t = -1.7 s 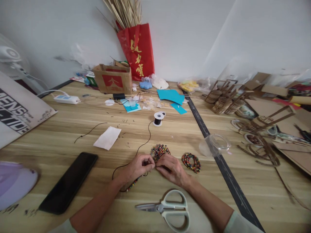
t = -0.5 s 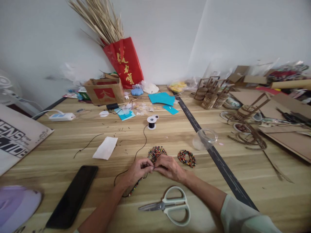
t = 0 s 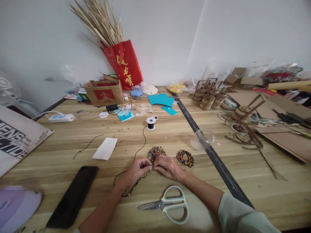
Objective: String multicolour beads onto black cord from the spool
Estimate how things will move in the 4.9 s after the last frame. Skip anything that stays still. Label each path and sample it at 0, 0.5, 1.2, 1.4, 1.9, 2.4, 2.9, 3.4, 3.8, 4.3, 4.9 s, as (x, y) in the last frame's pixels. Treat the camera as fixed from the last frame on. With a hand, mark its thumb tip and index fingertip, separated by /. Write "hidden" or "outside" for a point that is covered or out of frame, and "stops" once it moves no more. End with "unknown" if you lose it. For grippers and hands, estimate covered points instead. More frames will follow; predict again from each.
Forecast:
left hand: (154, 168)/(151, 170) (152, 165)/(153, 165) (152, 168)/(151, 171) (152, 168)/(151, 171) (152, 170)/(151, 172) (151, 169)/(151, 171) (145, 160)/(144, 162) (144, 157)/(142, 161) stops
right hand: (154, 170)/(154, 170) (156, 167)/(155, 168) (155, 169)/(154, 169) (154, 171)/(154, 169) (154, 170)/(154, 172) (154, 170)/(153, 172) (153, 167)/(146, 163) (148, 168)/(143, 165) (143, 165)/(142, 161) (145, 158)/(144, 159) (147, 158)/(147, 159)

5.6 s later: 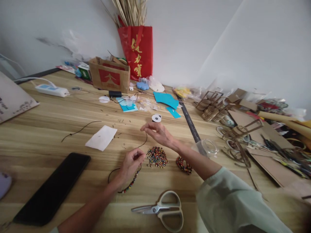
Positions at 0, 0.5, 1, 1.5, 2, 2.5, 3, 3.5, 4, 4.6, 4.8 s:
black cord with strung beads: (132, 183) (131, 186) (128, 181) (131, 185) (132, 185) (130, 187) (124, 192) (114, 185) stops
left hand: (146, 155)/(143, 159) (149, 160)/(147, 163) (151, 164)/(151, 167) (153, 162)/(151, 165) (151, 159)/(149, 162) (155, 164)/(151, 166) (155, 169)/(153, 172) stops
right hand: (146, 130)/(142, 131) (171, 164)/(170, 163) (165, 168)/(163, 171) (161, 166)/(160, 168) (158, 166)/(158, 169) (159, 172)/(156, 173) stops

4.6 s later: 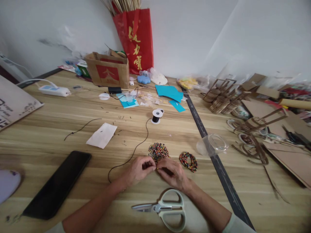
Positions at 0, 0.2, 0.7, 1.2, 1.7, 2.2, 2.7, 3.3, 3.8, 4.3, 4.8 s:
black cord with strung beads: (112, 183) (112, 182) (112, 182) (122, 189) (123, 188) (131, 183) (126, 187) (131, 183) (134, 180) stops
left hand: (154, 168)/(154, 171) (154, 168)/(154, 171) (154, 168)/(154, 171) (154, 169)/(156, 171) (154, 169)/(156, 171) (155, 163)/(155, 167) (155, 172)/(155, 171) (153, 164)/(151, 166) (153, 160)/(148, 162) stops
right hand: (158, 171)/(156, 171) (159, 170)/(157, 170) (158, 171)/(157, 172) (159, 172)/(157, 172) (159, 172)/(157, 172) (162, 175)/(158, 176) (161, 173)/(158, 173) (165, 165)/(160, 164) (162, 162)/(159, 163) (159, 165)/(157, 165) (158, 164)/(157, 166)

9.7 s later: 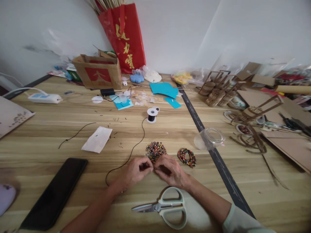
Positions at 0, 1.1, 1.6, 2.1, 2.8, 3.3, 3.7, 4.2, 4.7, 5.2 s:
black cord with strung beads: (121, 192) (123, 190) (124, 189) (126, 187) (124, 190) (124, 190) stops

